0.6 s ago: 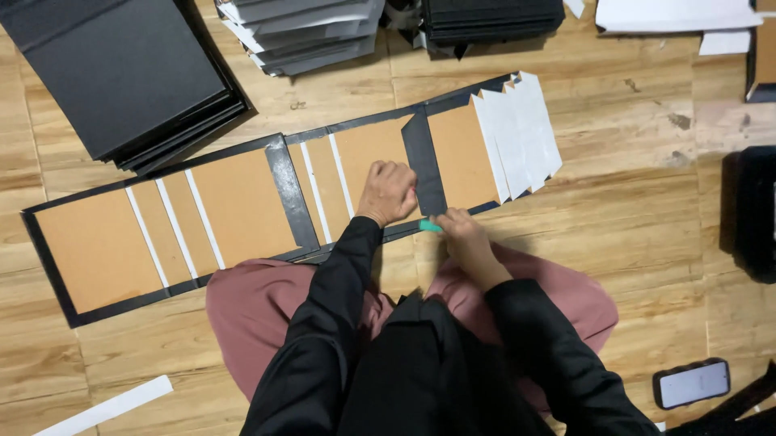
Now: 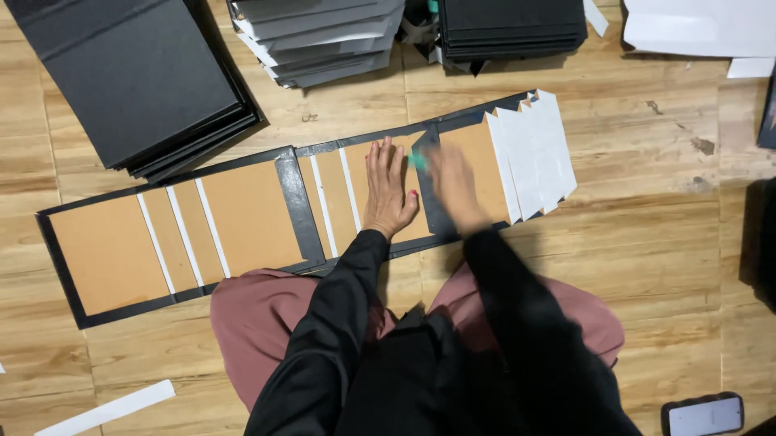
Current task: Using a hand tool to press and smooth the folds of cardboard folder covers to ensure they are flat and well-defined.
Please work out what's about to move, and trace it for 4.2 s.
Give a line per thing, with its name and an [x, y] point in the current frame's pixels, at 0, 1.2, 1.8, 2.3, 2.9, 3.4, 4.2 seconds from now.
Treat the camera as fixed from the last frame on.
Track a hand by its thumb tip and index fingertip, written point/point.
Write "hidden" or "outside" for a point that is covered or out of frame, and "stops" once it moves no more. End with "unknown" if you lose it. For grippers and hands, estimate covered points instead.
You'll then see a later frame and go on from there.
green hand tool: [418, 160] [472, 219] [526, 196] [503, 197] [416, 123] [474, 194] [434, 219]
tan folder cover with black edges: [367, 194] [274, 212] stops
tan folder cover with black edges: [479, 167] [384, 174] [388, 174] [380, 185] [378, 188] stops
left hand: [414, 191]/[402, 147] [446, 200]/[464, 190] [429, 213]/[458, 196] [421, 221]/[442, 199] [421, 216]/[426, 205] [416, 193]/[430, 161] [409, 182]/[409, 173]
right hand: [427, 165]/[427, 158] [474, 218]/[464, 208] [531, 195]/[526, 185] [508, 198]/[511, 186] [414, 134]/[418, 120] [476, 201]/[482, 192] [436, 231]/[443, 220]

